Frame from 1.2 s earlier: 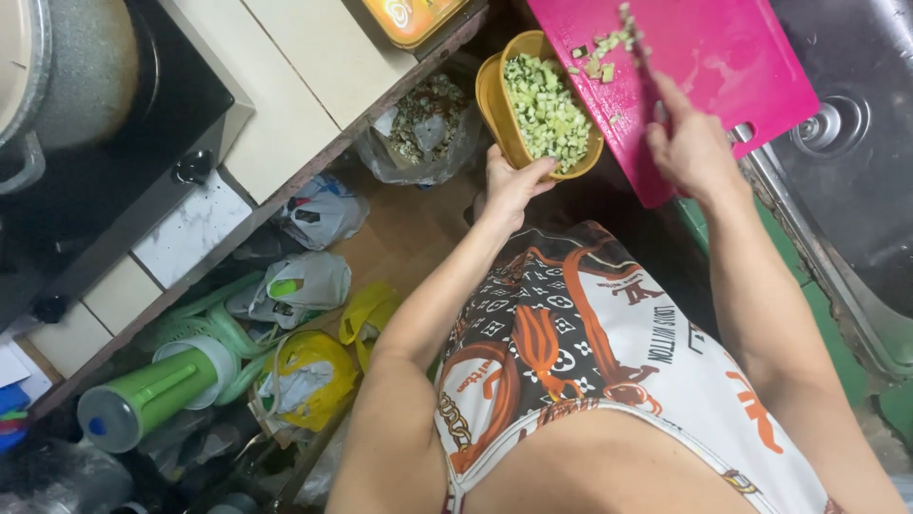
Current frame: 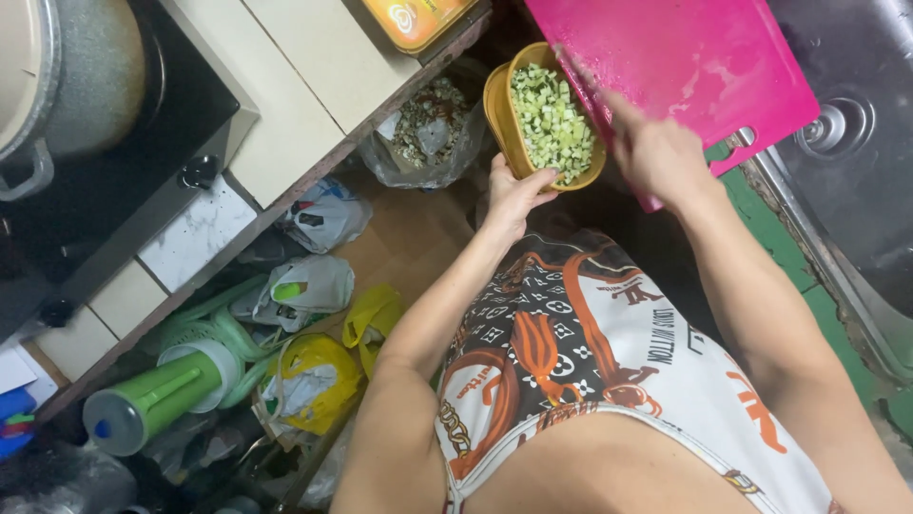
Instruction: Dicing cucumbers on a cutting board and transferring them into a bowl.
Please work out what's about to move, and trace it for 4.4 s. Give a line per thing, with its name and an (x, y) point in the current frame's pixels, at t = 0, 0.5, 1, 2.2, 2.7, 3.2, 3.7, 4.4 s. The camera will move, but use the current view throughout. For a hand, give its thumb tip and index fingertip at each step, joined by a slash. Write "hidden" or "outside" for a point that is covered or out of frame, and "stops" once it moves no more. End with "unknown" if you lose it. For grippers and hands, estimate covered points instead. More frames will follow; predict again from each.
yellow oval plastic tub: (553, 117) (570, 145) (544, 151) (499, 94) (438, 83) (472, 80) (471, 59) outside
red-handled kitchen knife: (602, 103) (709, 180) (613, 171) (571, 155) (655, 172) (676, 89) stops
yellow oval tub lid: (501, 111) (521, 135) (494, 146) hidden (493, 92) (527, 78) (525, 67) outside
diced cucumber: (552, 121) (568, 148) (542, 153) (498, 98) (443, 87) (473, 86) (476, 65) outside
left hand: (556, 172)/(526, 153) (568, 196)/(538, 175) (536, 201)/(516, 182) (478, 171)/(472, 136) (433, 157)/(427, 129) (461, 163)/(456, 130) (448, 142)/(445, 95) outside
right hand: (618, 124)/(605, 86) (713, 225)/(719, 174) (620, 205)/(605, 152) (583, 162)/(582, 164) (669, 178)/(671, 183) (667, 127)/(686, 89) (539, 63)/(526, 67) outside

